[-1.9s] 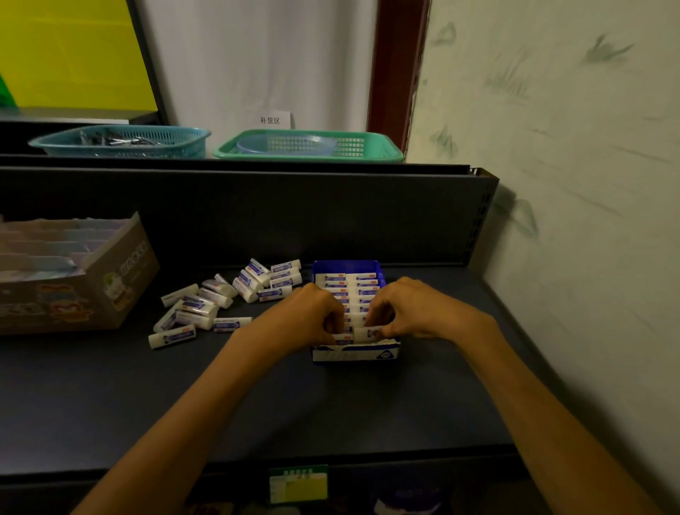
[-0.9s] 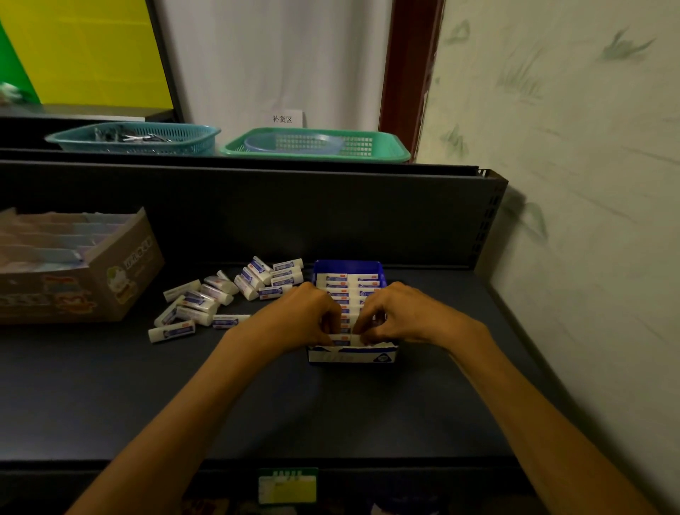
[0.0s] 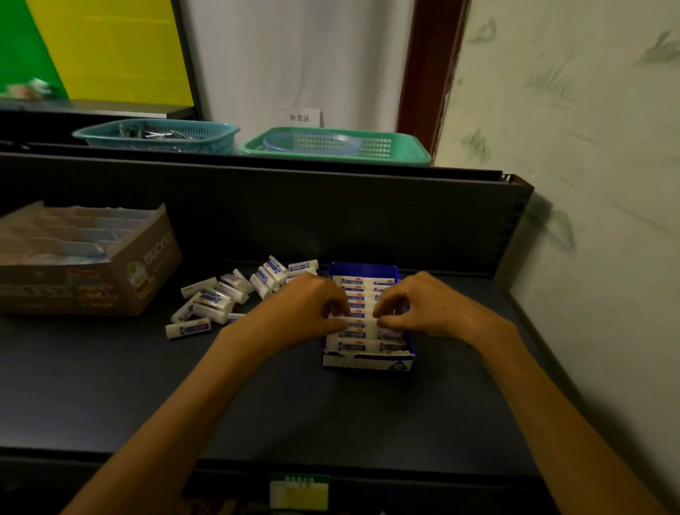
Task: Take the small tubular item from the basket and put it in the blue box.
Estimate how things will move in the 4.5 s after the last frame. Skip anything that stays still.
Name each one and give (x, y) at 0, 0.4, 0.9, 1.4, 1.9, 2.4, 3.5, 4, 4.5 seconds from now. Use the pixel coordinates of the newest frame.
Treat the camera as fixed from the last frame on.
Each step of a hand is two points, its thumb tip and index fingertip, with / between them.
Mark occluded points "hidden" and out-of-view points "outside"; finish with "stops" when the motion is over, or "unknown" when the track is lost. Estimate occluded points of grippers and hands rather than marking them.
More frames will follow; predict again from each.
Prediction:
white glue stick with blue label: (188, 328) (188, 328) (188, 328) (185, 331) (187, 328) (220, 303) (350, 314) (354, 346) (352, 351)
white glue stick with blue label: (241, 317) (241, 317) (241, 317) (243, 321) (246, 311) (276, 293) (391, 302) (386, 334) (382, 347)
left hand: (346, 320)/(352, 305) (250, 297)/(253, 274) (201, 311)/(207, 290) (189, 328)/(203, 303) (183, 333)/(204, 312) (225, 316)/(239, 285) (350, 323)/(362, 299) (354, 344)/(369, 330) (349, 347)/(361, 340)
right hand: (381, 320)/(372, 312) (313, 295)/(307, 279) (249, 311)/(244, 293) (242, 323)/(233, 310) (247, 314)/(240, 298) (278, 300)/(271, 274) (391, 314)/(384, 290) (390, 339)/(379, 320) (386, 345)/(371, 331)

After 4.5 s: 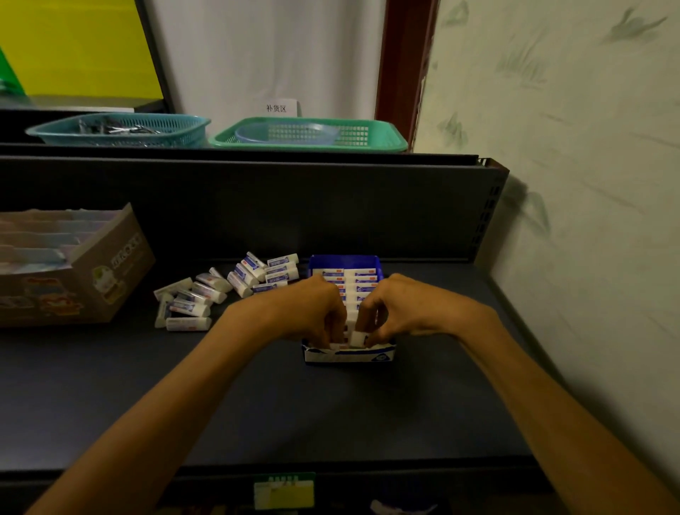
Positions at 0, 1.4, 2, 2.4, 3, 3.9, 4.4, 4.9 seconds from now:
white glue stick with blue label: (189, 309) (189, 309) (189, 309) (189, 309) (189, 309) (187, 312) (200, 286) (248, 258)
white glue stick with blue label: (269, 287) (269, 287) (269, 287) (269, 287) (269, 287) (267, 296) (266, 282) (304, 259)
left hand: (332, 340)/(344, 333) (332, 338)/(343, 332) (331, 340)/(343, 334) (322, 307)/(333, 292) (206, 283)/(213, 261) (187, 311)/(201, 295) (208, 289)/(219, 271) (262, 270)/(270, 252)
right hand: (368, 336)/(353, 323) (366, 337)/(354, 333) (356, 340)/(346, 338) (358, 308)/(348, 301) (267, 275)/(260, 258) (268, 297)/(256, 280) (271, 286)/(261, 269) (308, 273)/(297, 248)

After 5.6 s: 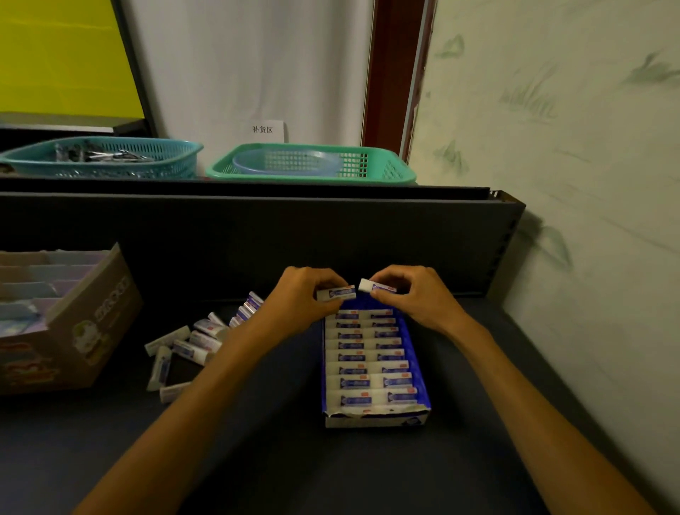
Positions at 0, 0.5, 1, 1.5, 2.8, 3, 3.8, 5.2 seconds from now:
white glue stick with blue label: (336, 293) (345, 310) stops
white glue stick with blue label: (377, 288) (377, 302) (379, 311) stops
white glue stick with blue label: (159, 368) (159, 368) (159, 368) (159, 368) (159, 368) (158, 371) (158, 363) (303, 303)
white glue stick with blue label: (181, 391) (181, 391) (181, 391) (181, 391) (181, 391) (183, 393) (218, 379) (373, 297)
left hand: (342, 299)/(347, 280) (350, 310)/(357, 295) (347, 309)/(353, 293) (347, 309)/(353, 294) (145, 373)/(157, 338) (139, 387)/(164, 349) (160, 371)/(175, 338) (306, 310)/(314, 287)
right hand: (375, 293)/(370, 280) (372, 305)/(365, 294) (376, 313)/(369, 297) (375, 312)/(366, 301) (212, 356)/(205, 325) (191, 382)/(182, 353) (224, 384)/(214, 363) (368, 307)/(368, 286)

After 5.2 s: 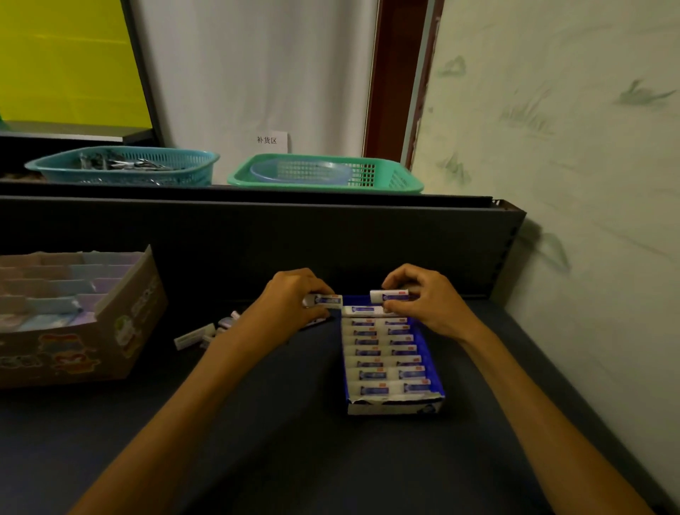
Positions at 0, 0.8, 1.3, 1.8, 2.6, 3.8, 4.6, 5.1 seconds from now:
white glue stick with blue label: (323, 302) (362, 312) (363, 312) (363, 312) (362, 318) stops
white glue stick with blue label: (390, 295) (396, 308) (396, 312) (396, 311) hidden (383, 321) stops
white glue stick with blue label: (220, 348) (220, 348) (220, 348) (220, 348) hidden (216, 356) (196, 331) (199, 336)
white glue stick with blue label: (235, 339) (235, 339) (235, 339) (235, 339) hidden (229, 341) (230, 342) (246, 356)
left hand: (327, 307)/(334, 286) (363, 317)/(368, 303) (365, 317)/(368, 305) (366, 317)/(369, 305) (309, 311)/(303, 281) (207, 356)/(221, 332) (196, 347)/(199, 326) (206, 343)/(216, 318)
right hand: (384, 305)/(384, 286) (392, 313)/(384, 301) (395, 319)/(384, 305) (394, 320)/(383, 308) (350, 305)/(343, 274) (236, 349)/(225, 328) (229, 351)/(229, 330) (245, 361)/(241, 344)

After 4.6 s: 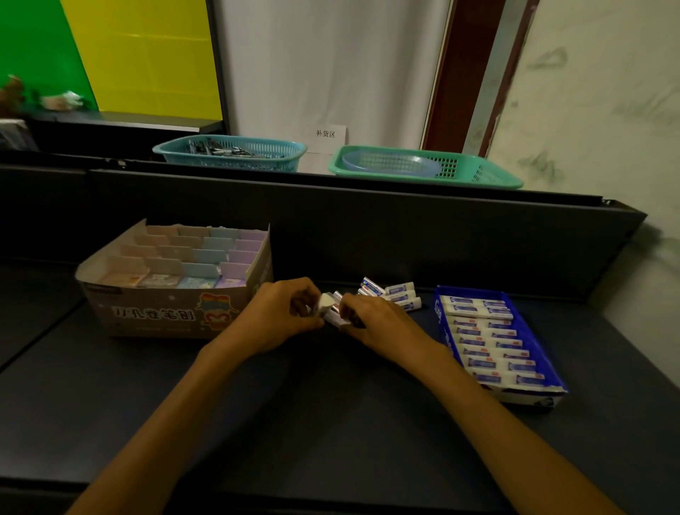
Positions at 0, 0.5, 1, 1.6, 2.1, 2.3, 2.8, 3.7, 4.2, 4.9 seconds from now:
white glue stick with blue label: (320, 304) (322, 309) (355, 298) (419, 296) (452, 297) (460, 299) (463, 311) (467, 315) stops
white glue stick with blue label: (339, 319) (354, 333) (409, 304) (488, 298) (507, 304) (513, 308) (504, 311) (503, 317) stops
left hand: (321, 319)/(324, 300) (329, 316)/(337, 294) (363, 308)/(371, 285) (421, 306)/(431, 279) (455, 304)/(461, 284) (462, 305)/(468, 284) (464, 320)/(474, 303) (477, 318)/(478, 305) (464, 310)/(461, 287) (336, 309)/(336, 273)
right hand: (342, 326)/(339, 307) (356, 337)/(349, 321) (404, 314)/(396, 294) (469, 306)/(469, 286) (495, 309)/(489, 293) (500, 314)/(492, 295) (500, 318)/(489, 300) (502, 322)/(488, 309) (483, 310)/(473, 295) (385, 308)/(374, 281)

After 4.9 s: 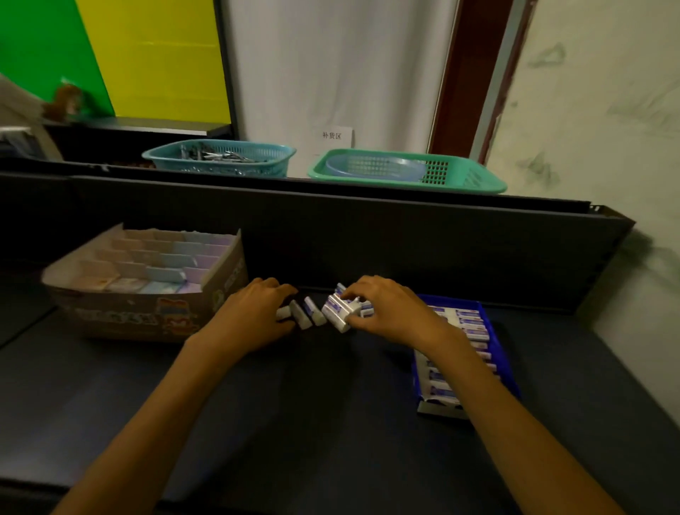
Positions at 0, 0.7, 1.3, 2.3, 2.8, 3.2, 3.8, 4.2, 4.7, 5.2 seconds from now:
white glue stick with blue label: (278, 314) (271, 322) (274, 323) (351, 314) (397, 311) (422, 315) (436, 333) stops
white glue stick with blue label: (335, 317) (330, 317) (339, 332) (417, 308) (462, 313) (477, 314) (477, 333) (473, 340) stops
left hand: (297, 316)/(301, 280) (275, 321)/(283, 310) (280, 331)/(288, 310) (359, 321)/(367, 297) (402, 320)/(413, 296) (427, 322)/(436, 300) (440, 334)/(450, 318) (440, 341)/(447, 322) (441, 337)/(447, 323) (425, 319)/(427, 299)
right hand: (346, 317)/(338, 289) (329, 321)/(328, 306) (340, 341)/(336, 316) (400, 324)/(400, 304) (449, 318)/(450, 301) (470, 325)/(468, 304) (476, 338)/(466, 321) (471, 345)/(459, 325) (473, 347)/(461, 333) (456, 328)/(448, 311)

